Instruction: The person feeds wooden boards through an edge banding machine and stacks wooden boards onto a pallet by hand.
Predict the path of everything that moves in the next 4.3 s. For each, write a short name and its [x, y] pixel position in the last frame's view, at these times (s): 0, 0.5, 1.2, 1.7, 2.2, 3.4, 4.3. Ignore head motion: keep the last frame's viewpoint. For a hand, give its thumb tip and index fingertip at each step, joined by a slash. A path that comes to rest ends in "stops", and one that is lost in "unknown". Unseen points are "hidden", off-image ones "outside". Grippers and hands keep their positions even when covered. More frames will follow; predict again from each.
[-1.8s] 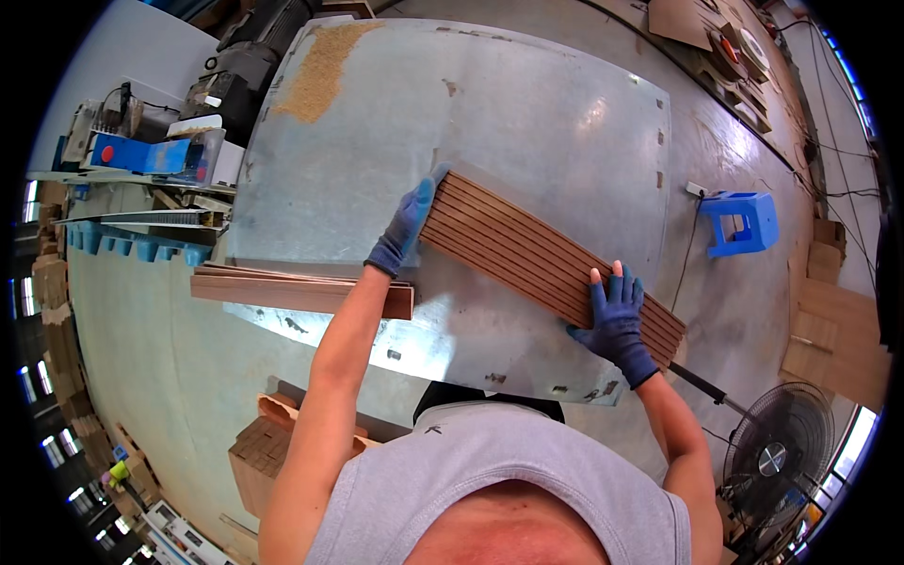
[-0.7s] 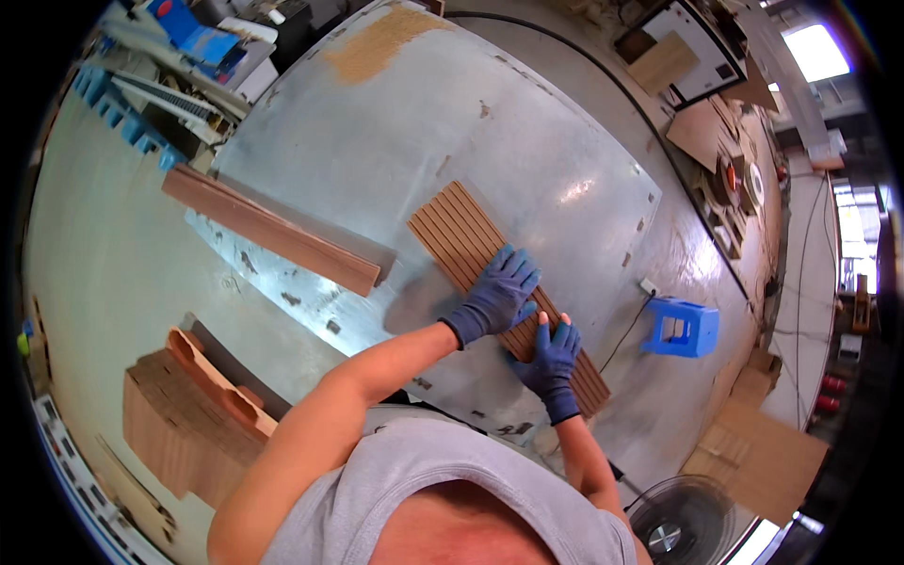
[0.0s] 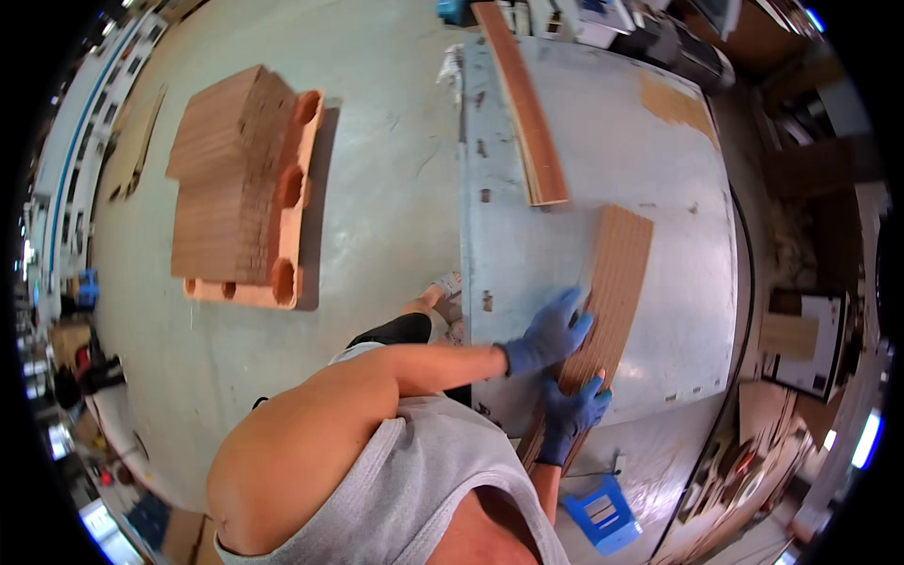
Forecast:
thick stack of brown wooden boards: [599, 339] [577, 370] [324, 244] [214, 219] [204, 214] [201, 194] [203, 194]
left hand: [585, 314]/[580, 294] [565, 354]/[598, 389] [287, 240]/[331, 217] [198, 231]/[223, 212] [201, 222]/[212, 215] [184, 195]/[195, 197] [187, 195]/[200, 204]
right hand: [555, 382]/[604, 372] [550, 422]/[602, 411] [339, 307]/[360, 247] [226, 230]/[237, 212] [202, 210]/[210, 208] [198, 192]/[211, 189] [199, 188]/[211, 185]

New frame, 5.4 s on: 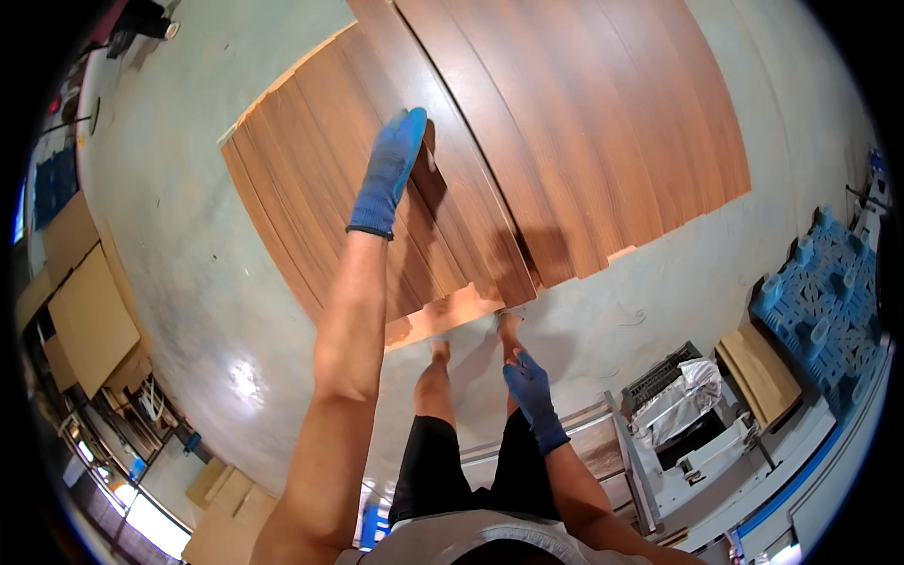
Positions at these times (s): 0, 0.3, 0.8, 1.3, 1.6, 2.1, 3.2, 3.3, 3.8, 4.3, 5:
small bundle of raw-edged wooden boards: outside outside outside [619, 558] [625, 542] [656, 542] [877, 302] [880, 279] [876, 217] [870, 182] hidden
left hand: [426, 112]/[427, 124] [414, 204]/[419, 213] [481, 378]/[478, 367] [619, 481]/[615, 463] [686, 512]/[685, 499] [713, 522]/[715, 512] [882, 314]/[874, 314] unknown
right hand: [507, 369]/[511, 356] [520, 383]/[520, 389] [548, 534]/[557, 536] outside [608, 560]/[612, 558] [623, 557]/[632, 547] [869, 322]/[874, 326] [874, 300]/[878, 304] [874, 229]/[878, 236] [871, 194]/[871, 196] unknown

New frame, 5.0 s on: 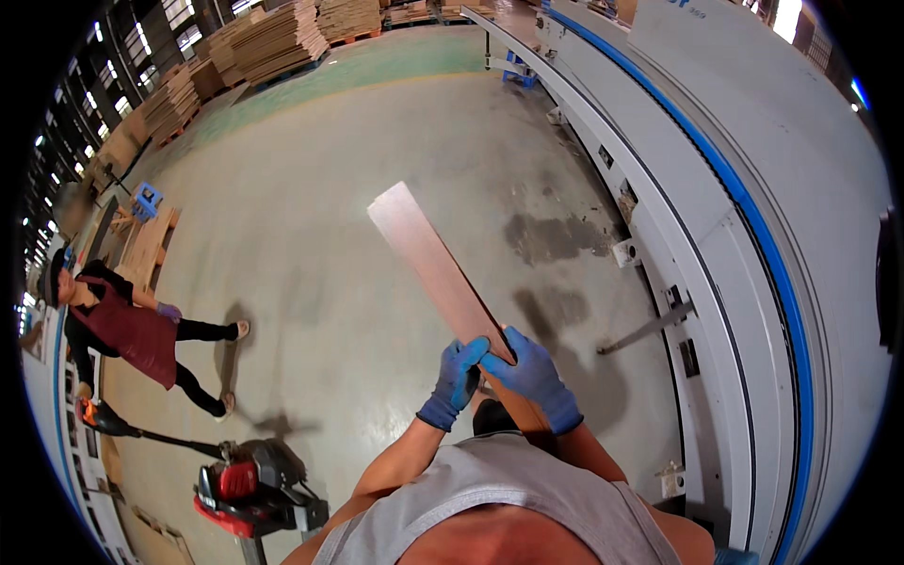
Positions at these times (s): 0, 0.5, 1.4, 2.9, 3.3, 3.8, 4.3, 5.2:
small bundle of raw-edged wooden boards: [466, 311] [425, 131] [434, 26] outside outside outside outside [525, 4]
left hand: [480, 339]/[489, 328] [431, 137]/[439, 138] [433, 24]/[440, 30] outside outside outside outside [517, 1]/[521, 3]
right hand: [485, 360]/[501, 327] [436, 156]/[440, 122] [441, 36]/[444, 24] outside outside outside [517, 2]/[520, 4] [534, 6]/[534, 8]

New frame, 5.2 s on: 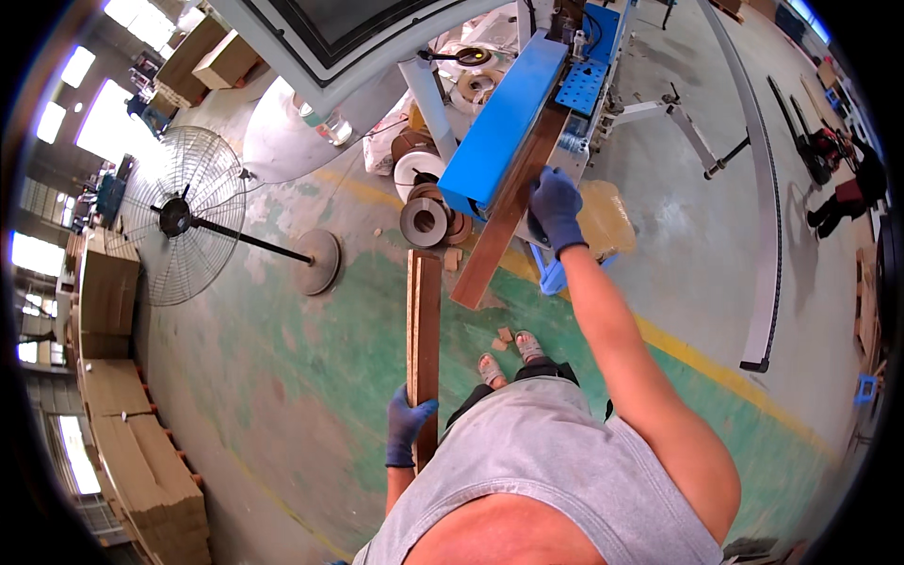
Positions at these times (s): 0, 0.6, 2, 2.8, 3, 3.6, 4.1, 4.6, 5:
small bundle of raw-edged wooden boards: [424, 360] [406, 340] [407, 286] [425, 290] [409, 280] [416, 297] [403, 294] [414, 265] [422, 240]
narrow brown wooden board: [511, 205] [516, 196] [552, 86] hidden hidden hidden hidden hidden hidden
narrow brown wooden board: hidden hidden hidden [460, 275] [490, 265] [526, 224] [514, 201] [527, 177] [539, 149]
left hand: [434, 402]/[422, 387] [413, 380]/[408, 369] [421, 330]/[406, 310] [425, 336]/[412, 287] [414, 328]/[399, 282] [423, 345]/[403, 304] [420, 348]/[398, 310] [422, 328]/[405, 290] [428, 312]/[411, 274]
right hand: [535, 186]/[540, 182] [521, 204]/[535, 185] [455, 300]/[452, 274] [447, 297]/[438, 298] [491, 266]/[483, 271] [552, 165]/[559, 162] [521, 213]/[535, 194] [525, 202]/[541, 181] [544, 167]/[555, 148]

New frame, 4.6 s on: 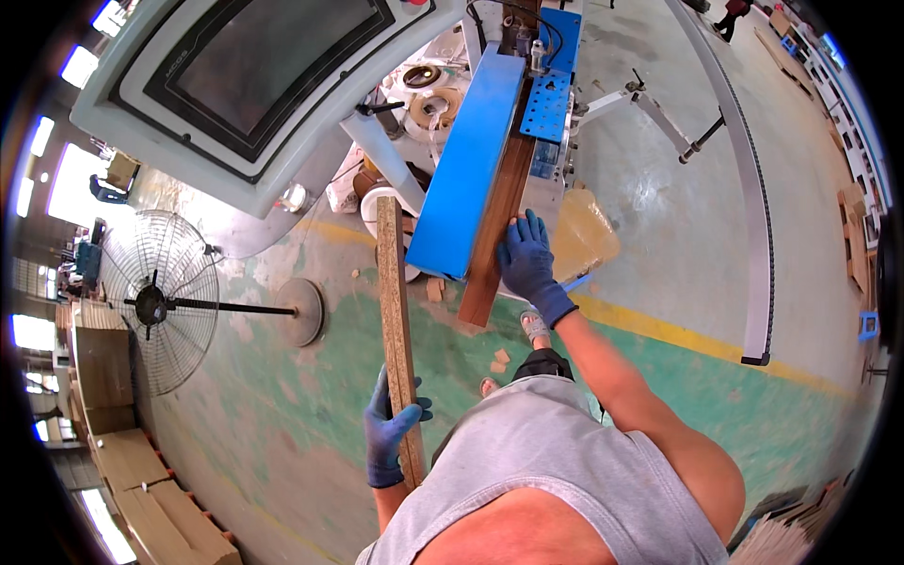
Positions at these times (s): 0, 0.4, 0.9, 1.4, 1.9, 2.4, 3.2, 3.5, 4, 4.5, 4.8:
small bundle of raw-edged wooden boards: [397, 343] [400, 317] [432, 286] [472, 282] [453, 321] [440, 335] [421, 333] [414, 331] [416, 323] [417, 292] [430, 275]
narrow brown wooden board: [499, 219] [507, 183] [520, 148] hidden hidden hidden hidden hidden hidden hidden hidden
narrow brown wooden board: hidden hidden hidden [491, 282] [521, 311] [529, 289] [511, 257] [492, 243] [492, 245] [504, 198] [512, 168]
left hand: [418, 409]/[393, 367] [420, 396]/[395, 352] [455, 371]/[423, 324] [479, 349]/[455, 298] [463, 372]/[445, 321] [456, 385]/[433, 338] [440, 385]/[414, 340] [436, 390]/[411, 346] [434, 382]/[411, 339] [438, 364]/[414, 321] [454, 349]/[426, 308]
right hand: [501, 246]/[515, 220] [515, 202]/[525, 179] [535, 134]/[535, 121] [477, 309]/[474, 284] [524, 274]/[531, 284] [548, 236]/[545, 244] [533, 191]/[536, 196] [519, 184]/[527, 182] [496, 259]/[508, 234] [517, 192]/[523, 170] [526, 140]/[526, 124]

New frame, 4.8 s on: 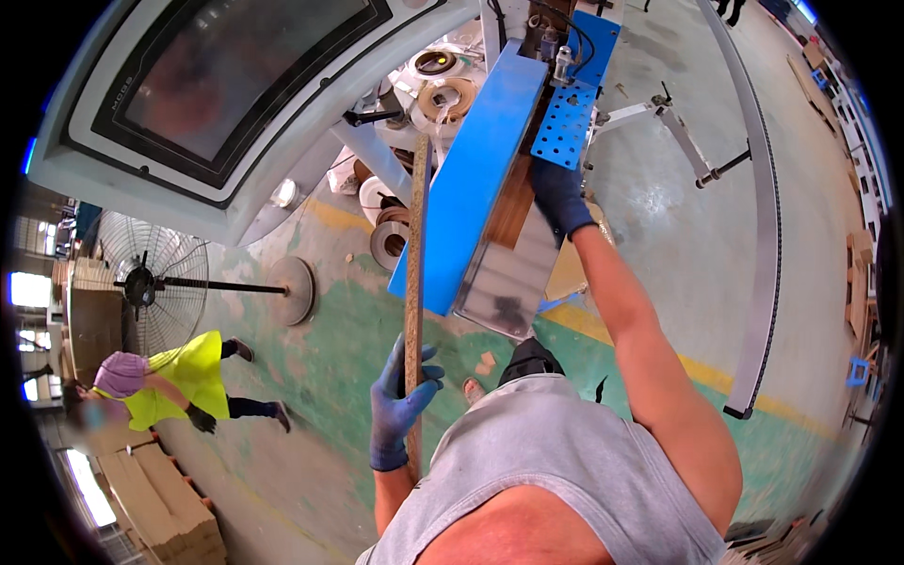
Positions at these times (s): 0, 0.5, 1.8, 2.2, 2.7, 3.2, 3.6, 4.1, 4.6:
small bundle of raw-edged wooden boards: [414, 304] [463, 322] [488, 278] [488, 271] [491, 262] [491, 261] [502, 236] [529, 161] hidden
left hand: [432, 385]/[408, 337] [465, 402]/[445, 347] [446, 368]/[445, 352] [445, 353]/[444, 344] [433, 334]/[417, 312] [426, 293]/[409, 271] [431, 289]/[418, 268] [427, 287]/[415, 267] [441, 339]/[427, 320]
right hand: [537, 156]/[539, 138] [574, 172]/[583, 156] [489, 289]/[507, 264] [486, 275]/[501, 248] [498, 264]/[502, 243] [496, 271]/[499, 247] [514, 227]/[514, 204] [544, 150]/[544, 143] [604, 312]/[613, 298]

